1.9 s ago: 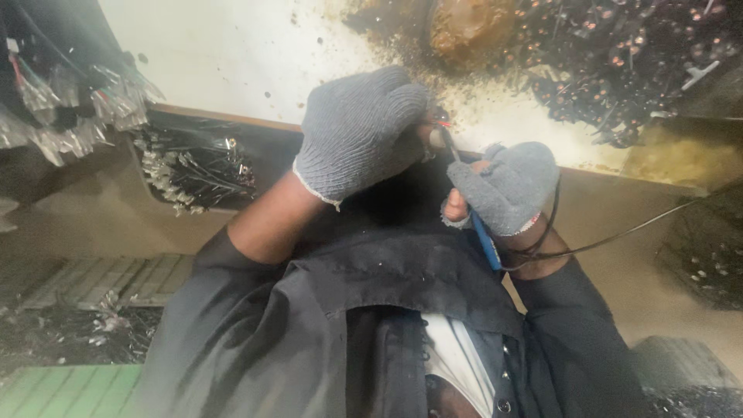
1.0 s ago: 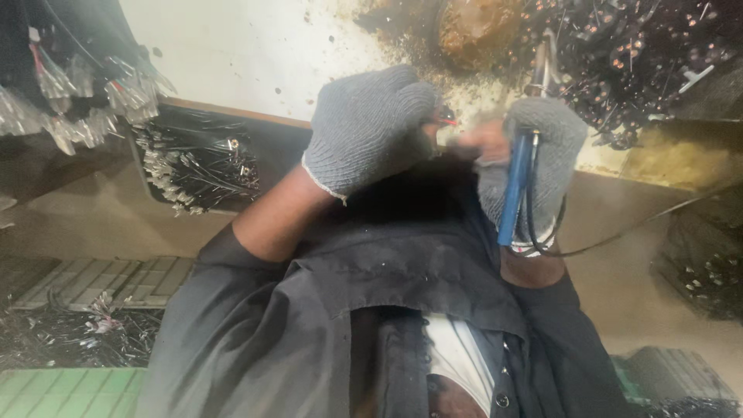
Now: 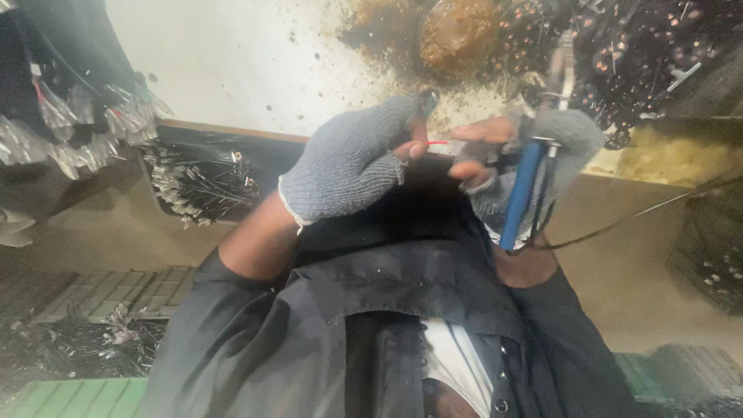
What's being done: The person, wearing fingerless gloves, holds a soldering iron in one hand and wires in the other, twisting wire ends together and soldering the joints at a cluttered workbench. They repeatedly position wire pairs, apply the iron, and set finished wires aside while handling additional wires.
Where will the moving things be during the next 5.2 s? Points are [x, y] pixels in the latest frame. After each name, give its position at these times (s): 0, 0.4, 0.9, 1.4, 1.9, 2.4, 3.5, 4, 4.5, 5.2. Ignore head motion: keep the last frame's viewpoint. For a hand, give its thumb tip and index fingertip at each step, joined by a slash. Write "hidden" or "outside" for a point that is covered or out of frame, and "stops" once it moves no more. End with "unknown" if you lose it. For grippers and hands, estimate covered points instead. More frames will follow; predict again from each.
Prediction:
blue-handled soldering iron: [539, 143] [515, 148] [527, 175] [525, 160] [520, 161] [529, 175] [479, 149] [478, 154] [480, 184] [463, 203]
black cable with red and green leads: [430, 142] [426, 150] [416, 154] [389, 39] [394, 37] [403, 193] [425, 124] [427, 122] stops
left hand: [418, 153]/[418, 130] [411, 162]/[412, 147] [421, 148]/[402, 154] [404, 48]/[387, 42] [411, 40]/[391, 37] [405, 222]/[398, 213] [420, 134]/[408, 125] [412, 130]/[416, 119] [415, 115]/[412, 110] [420, 129]/[413, 119]
right hand: [444, 159]/[464, 138] [443, 146]/[449, 149] [447, 153]/[463, 159] [461, 125]/[473, 120] [462, 124]/[468, 127] [449, 173]/[475, 136] [423, 129]/[446, 109] [461, 123]/[444, 115] [437, 195]/[461, 157] [443, 196]/[450, 188]

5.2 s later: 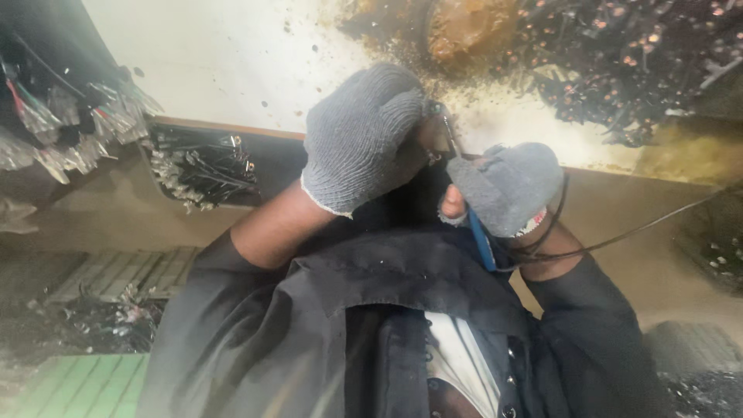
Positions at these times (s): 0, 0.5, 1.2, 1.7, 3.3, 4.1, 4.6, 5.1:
blue-handled soldering iron: [469, 197] [482, 195] [472, 197] [589, 152] [496, 142] [503, 155] stops
left hand: [426, 123]/[419, 113] [429, 116]/[414, 115] [433, 118]/[417, 116] [431, 117]/[418, 119] [428, 115]/[419, 115] outside outside unknown
right hand: [448, 190]/[456, 182] [455, 183]/[463, 165] [451, 183]/[456, 170] [525, 150]/[569, 124] [450, 115]/[478, 114] [466, 119]/[475, 124] [483, 122]/[479, 109] [462, 116]/[468, 124]

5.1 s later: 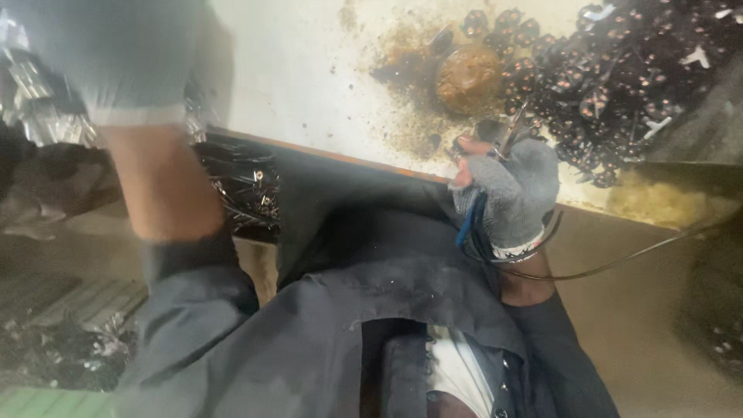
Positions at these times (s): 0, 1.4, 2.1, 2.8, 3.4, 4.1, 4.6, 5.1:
blue-handled soldering iron: [488, 186] [527, 226] [523, 202] [530, 217] [530, 184] [516, 216] [490, 193] [501, 208]
black cable with red and green leads: hidden [445, 214] [437, 217] [432, 198] [442, 202] [426, 201] [417, 77] [425, 167]
right hand: [459, 154]/[464, 157] [451, 215]/[457, 206] [455, 208]/[458, 203] [458, 203]/[469, 200] [448, 198]/[457, 197] [454, 192]/[459, 197] [472, 160]/[479, 154] [440, 206]/[477, 188]

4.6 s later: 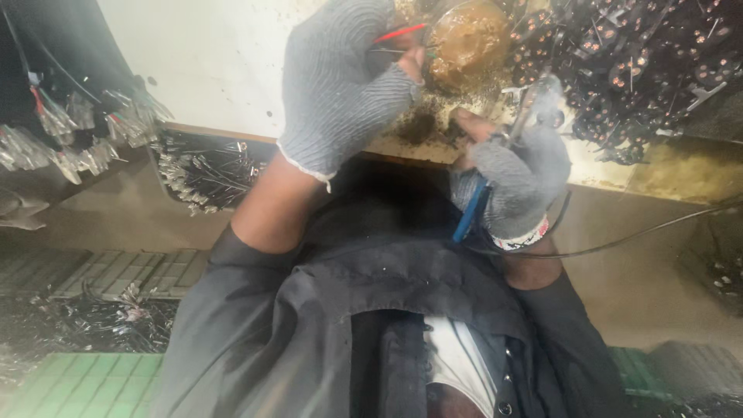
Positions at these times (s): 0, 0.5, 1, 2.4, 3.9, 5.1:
blue-handled soldering iron: [488, 176] [499, 195] [485, 215] [469, 221] [534, 169] [516, 184]
black cable with red and green leads: [392, 37] [410, 149] [426, 153] [431, 153] [422, 172] [435, 175]
small round black contact plate: [452, 139] [452, 139] [452, 139] [452, 139] [425, 132] [436, 139]
left hand: [414, 58]/[394, 43] [407, 155]/[404, 145] [415, 154]/[401, 149] [418, 156]/[413, 143] [422, 185]/[426, 162] [422, 182]/[423, 164]
right hand: [466, 137]/[474, 130] [430, 197]/[473, 170] [451, 220]/[464, 192] [453, 200]/[457, 216] [447, 156]/[460, 152] [441, 174]/[449, 179]

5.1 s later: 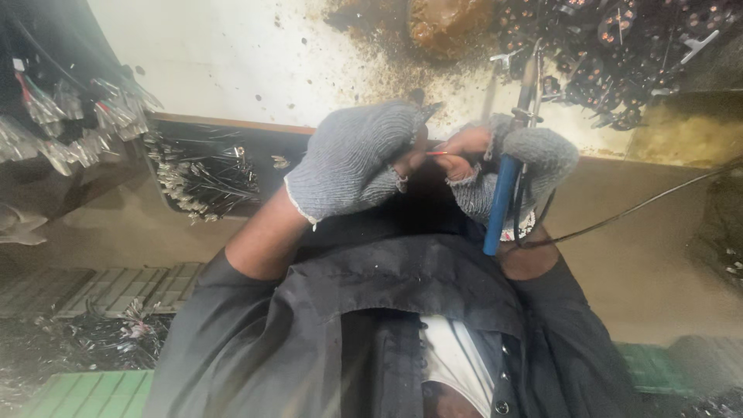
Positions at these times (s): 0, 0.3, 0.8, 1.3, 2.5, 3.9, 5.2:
blue-handled soldering iron: [513, 157] [528, 148] [510, 147] [514, 148] [528, 149] [520, 145] [470, 144]
black cable with red and green leads: [430, 153] [422, 150] [425, 149] [420, 157] [375, 7] [377, 12] [411, 116]
left hand: [417, 161]/[416, 141] [410, 159]/[401, 153] [411, 156]/[409, 138] [412, 168]/[406, 142] [400, 5]/[382, 8] [400, 17]/[381, 28] [409, 117]/[396, 115]
right hand: [436, 152]/[444, 158] [436, 157]/[443, 157] [436, 156]/[445, 151] [435, 171]/[444, 155] [461, 117]/[473, 112] [453, 115]/[462, 103] [414, 125]/[438, 104]

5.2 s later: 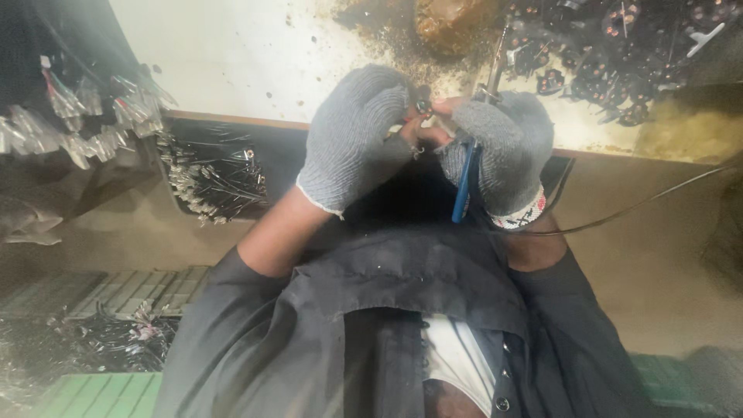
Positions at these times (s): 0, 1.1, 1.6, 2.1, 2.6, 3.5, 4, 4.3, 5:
blue-handled soldering iron: [476, 142] [476, 188] [467, 197] [468, 193] [477, 192] [473, 189] [631, 115] [589, 96] [511, 144]
left hand: [416, 116]/[403, 113] [417, 117]/[415, 103] [418, 128]/[417, 107] [418, 130]/[416, 106] [418, 125]/[417, 105] [417, 119]/[413, 105] [419, 115]/[413, 107] [419, 114]/[416, 106] [417, 115]/[419, 105]
right hand: [421, 123]/[444, 103] [440, 194]/[451, 164] [442, 192]/[446, 178] [447, 180]/[450, 163] [448, 180]/[451, 165] [455, 180]/[459, 168] [548, 107]/[588, 92] [560, 99]/[558, 72] [471, 103]/[478, 112]

